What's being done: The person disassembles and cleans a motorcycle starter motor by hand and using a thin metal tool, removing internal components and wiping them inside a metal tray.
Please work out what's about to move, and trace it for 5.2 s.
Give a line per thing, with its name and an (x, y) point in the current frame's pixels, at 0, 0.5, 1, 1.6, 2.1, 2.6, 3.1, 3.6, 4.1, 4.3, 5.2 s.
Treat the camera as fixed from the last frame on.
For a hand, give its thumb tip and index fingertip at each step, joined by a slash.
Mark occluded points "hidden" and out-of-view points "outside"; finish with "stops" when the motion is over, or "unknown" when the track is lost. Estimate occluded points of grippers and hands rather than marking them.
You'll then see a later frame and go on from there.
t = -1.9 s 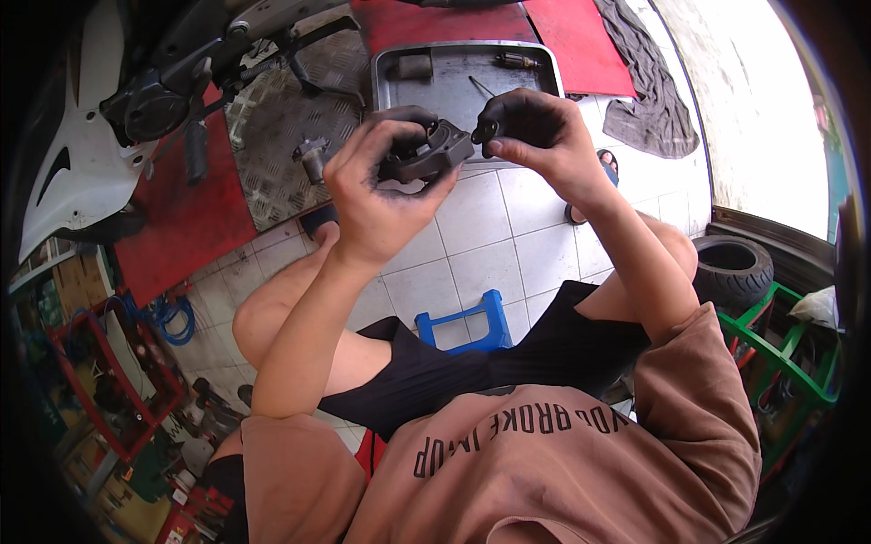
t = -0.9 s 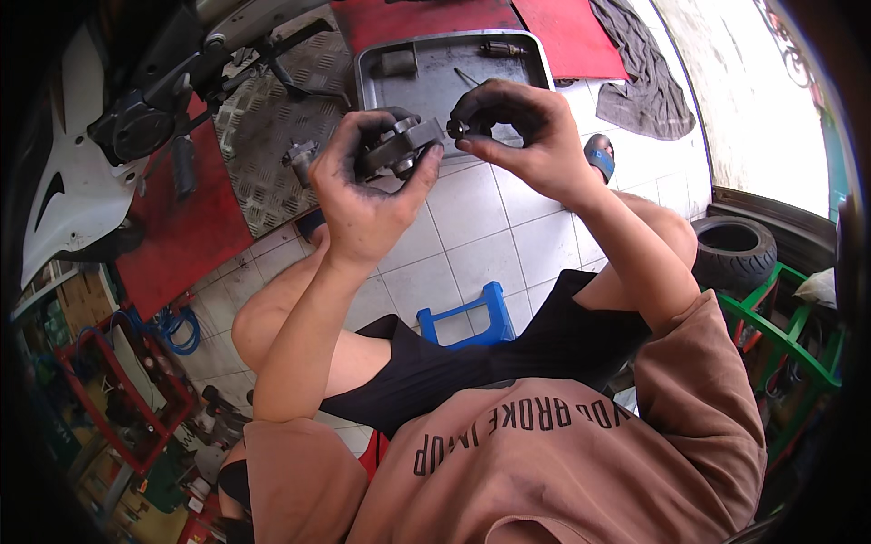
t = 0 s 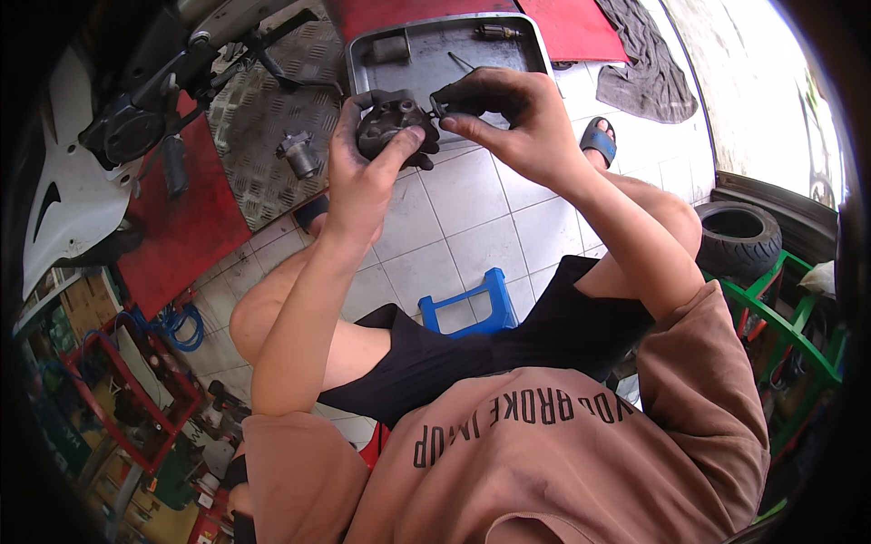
grey starter motor end housing: (392, 128) (402, 135) (402, 130) (393, 166) (408, 139) (423, 156) (419, 159) (386, 139) (382, 243) (380, 232) (413, 189)
small oval terminal cover: (437, 107) (435, 109) (456, 97) (464, 104) (470, 130) (469, 132) (465, 132) (480, 118) (476, 138) (476, 153) (515, 162)
left hand: (416, 129)/(401, 105) (402, 130)/(414, 112) (400, 134)/(408, 113) (407, 195)/(389, 132) (422, 156)/(391, 113) (421, 169)/(415, 113) (414, 176)/(429, 129) (415, 173)/(382, 111) (342, 269)/(382, 190) (367, 269)/(380, 176) (440, 216)/(407, 162)
right hand: (449, 127)/(450, 100) (447, 137)/(442, 82) (461, 115)/(456, 73) (472, 111)/(458, 75) (470, 124)/(453, 129) (466, 130)/(468, 151) (464, 130)/(461, 147) (482, 139)/(466, 93) (480, 142)/(464, 98) (483, 169)/(461, 122) (543, 168)/(507, 136)

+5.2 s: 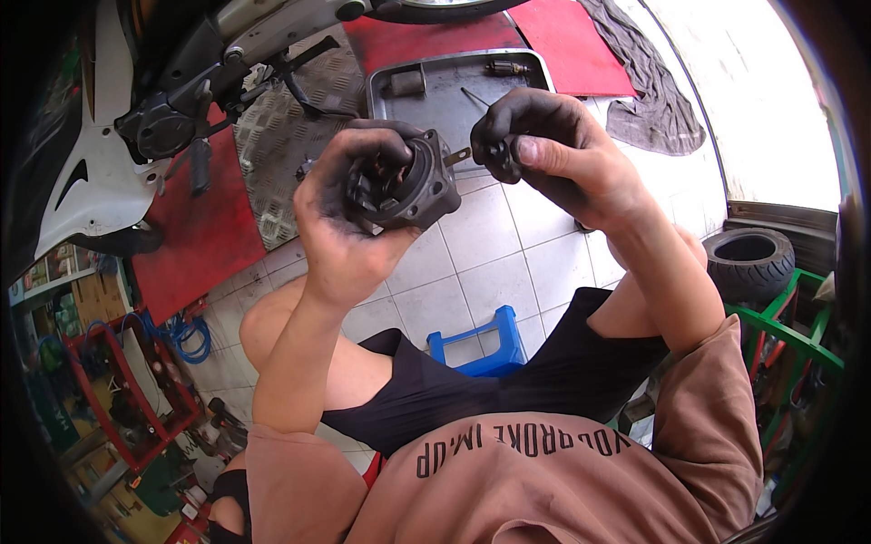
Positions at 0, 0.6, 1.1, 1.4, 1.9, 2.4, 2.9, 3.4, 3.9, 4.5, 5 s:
grey starter motor end housing: (408, 182) (426, 180) (435, 187) (437, 189) (441, 194) (444, 194) (347, 131) (260, 125) (270, 138) (292, 133) (291, 134)
small oval terminal cover: (501, 154) (510, 153) (503, 168) (497, 172) (488, 177) (486, 183) hidden hidden hidden hidden hidden
long blue-handled screwdriver: (478, 99) (478, 99) (478, 99) (478, 99) (478, 99) (478, 99) (478, 99) (507, 116) (485, 124) (462, 153) (459, 151)
left hand: (435, 213)/(402, 154) (463, 215)/(432, 147) (473, 217)/(446, 160) (476, 220)/(446, 162) (477, 224)/(445, 164) (475, 222)/(447, 170) (325, 106)/(336, 100) (224, 80)/(239, 89) (232, 91)/(241, 102) (250, 82)/(260, 90) (250, 85)/(261, 92)
right hand: (526, 156)/(494, 132) (518, 181)/(511, 133) (513, 176)/(508, 140) (512, 184)/(510, 156) (508, 190)/(507, 162) (509, 197)/(507, 164) (528, 107)/(533, 90) (544, 148)/(551, 131) (525, 132)/(537, 135) (506, 156)/(516, 154) (501, 154)/(510, 150)

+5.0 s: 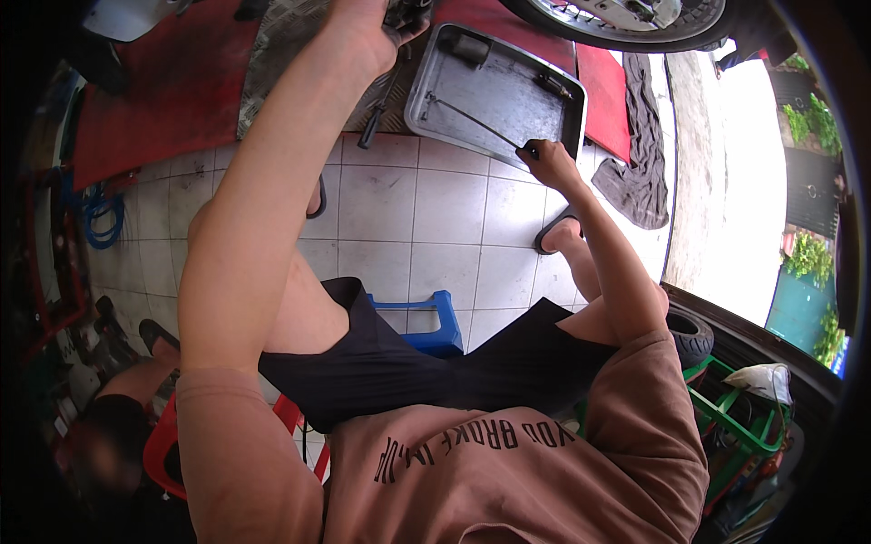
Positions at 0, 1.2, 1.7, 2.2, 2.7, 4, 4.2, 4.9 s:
grey starter motor end housing: (407, 16) (402, 18) (403, 19) (399, 20) (394, 22) (399, 20) (418, 34) (429, 28)
long blue-handled screwdriver: (491, 129) hidden (489, 127) (488, 124) (486, 122) (584, 104) (628, 114) (640, 134)
left hand: outside outside outside outside outside outside outside/(426, 7) (452, 15)/(445, 16)

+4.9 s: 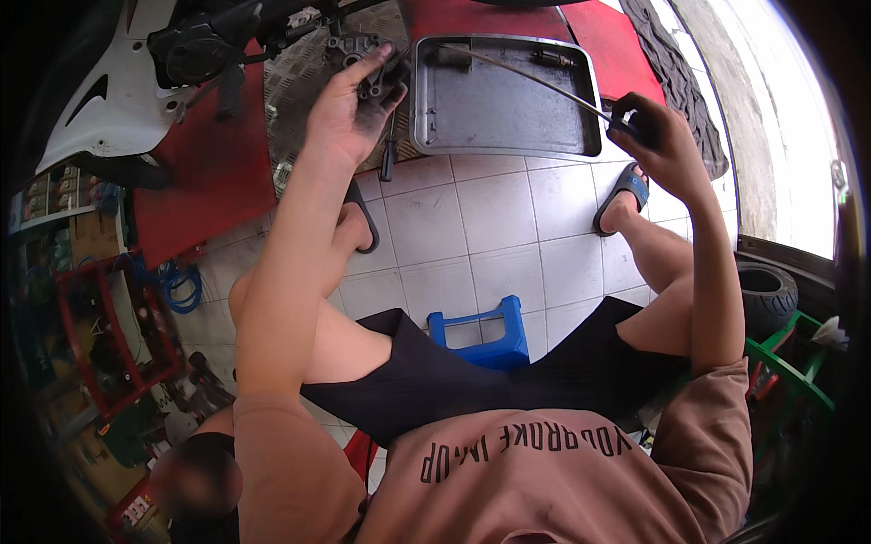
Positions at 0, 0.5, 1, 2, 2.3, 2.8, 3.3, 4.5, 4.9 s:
long blue-handled screwdriver: (551, 87) (567, 102) (543, 92) (541, 86) (540, 85) (544, 87) stops
left hand: (379, 48)/(379, 49) (337, 49)/(364, 51) (343, 44)/(368, 40) (342, 47)/(372, 41) (337, 49)/(370, 45) (340, 49)/(371, 47) (342, 49)/(373, 47) (346, 50)/(376, 48) (350, 50)/(376, 49)
right hand: (615, 136)/(621, 120) (602, 124)/(593, 108) (571, 110)/(568, 104) (566, 101)/(563, 98) (564, 100)/(563, 96) (568, 103)/(568, 97) stops

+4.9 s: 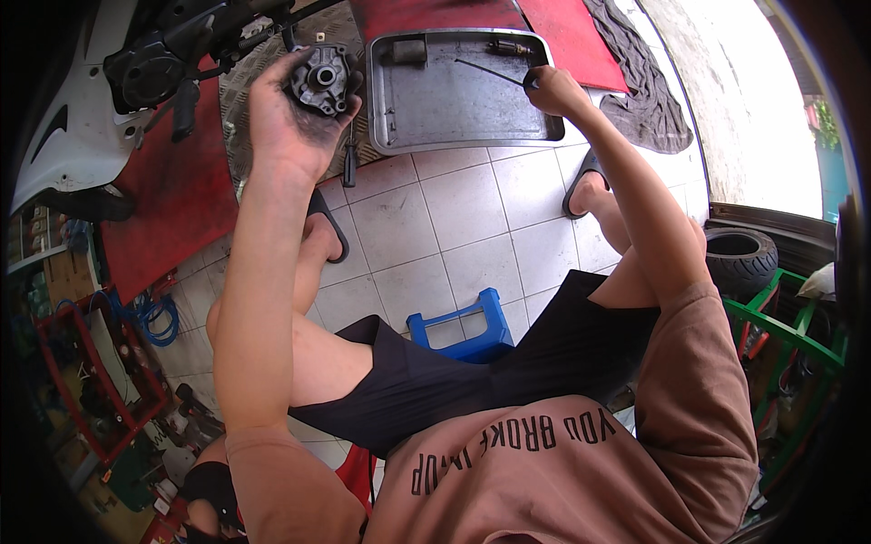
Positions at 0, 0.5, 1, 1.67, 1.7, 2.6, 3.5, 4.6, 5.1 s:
grey starter motor end housing: (323, 79) (335, 95) (349, 101) (342, 84) (343, 84) (334, 74) (300, 108) (326, 120) (326, 125)
small oval terminal cover: hidden hidden hidden hidden hidden hidden (335, 99) (363, 111) (362, 118)
long blue-handled screwdriver: (504, 76) (506, 66) (489, 77) (488, 86) (488, 86) (491, 83) (520, 98) (512, 116) (505, 113)
left hand: (300, 54)/(327, 50) (357, 78)/(350, 80) (361, 74)/(358, 80) (350, 60)/(346, 62) (350, 59)/(345, 62) (345, 56)/(343, 53) (350, 116)/(336, 81) (365, 133)/(355, 94) (368, 138)/(355, 99)
right hand: (530, 87)/(529, 80) (549, 88)/(545, 80) (565, 113)/(555, 96) (568, 124)/(557, 102) (568, 124)/(557, 101) (577, 121)/(564, 98) (626, 130)/(627, 102) (615, 138)/(614, 112) (616, 134)/(615, 103)

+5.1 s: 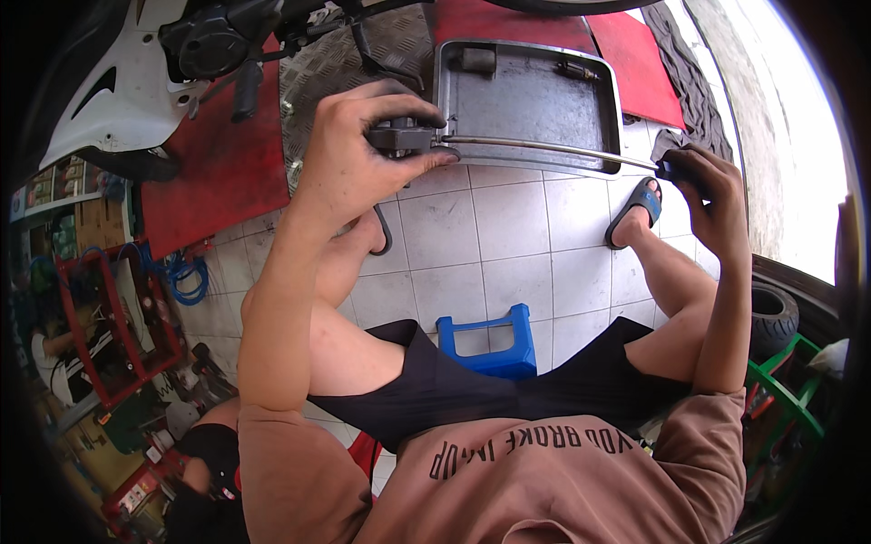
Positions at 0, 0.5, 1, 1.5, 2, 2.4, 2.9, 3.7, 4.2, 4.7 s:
grey starter motor end housing: (401, 137) (400, 140) (398, 140) (400, 140) (403, 137) (420, 126) (402, 141) (372, 155) stops
small oval terminal cover: (438, 137) (434, 140) (432, 139) (434, 140) (437, 137) hidden hidden (406, 154) stops
long blue-handled screwdriver: (572, 150) (567, 155) (566, 153) (566, 162) (564, 154) (580, 142) (566, 142) (550, 156) (546, 158) (543, 155)
left hand: (441, 157)/(434, 117) (438, 159)/(430, 120) (437, 161)/(429, 120) (433, 161)/(429, 122) (435, 154)/(428, 121) (450, 140)/(439, 116) (433, 150)/(420, 118) (411, 163)/(403, 133) stops
right hand: (671, 189)/(676, 160) (665, 189)/(673, 164) (662, 193)/(672, 166) (655, 203)/(666, 166) (663, 188)/(671, 163) (671, 186)/(677, 150) (673, 171)/(677, 144) (652, 192)/(665, 162) (647, 191)/(662, 163) (652, 196)/(662, 161)

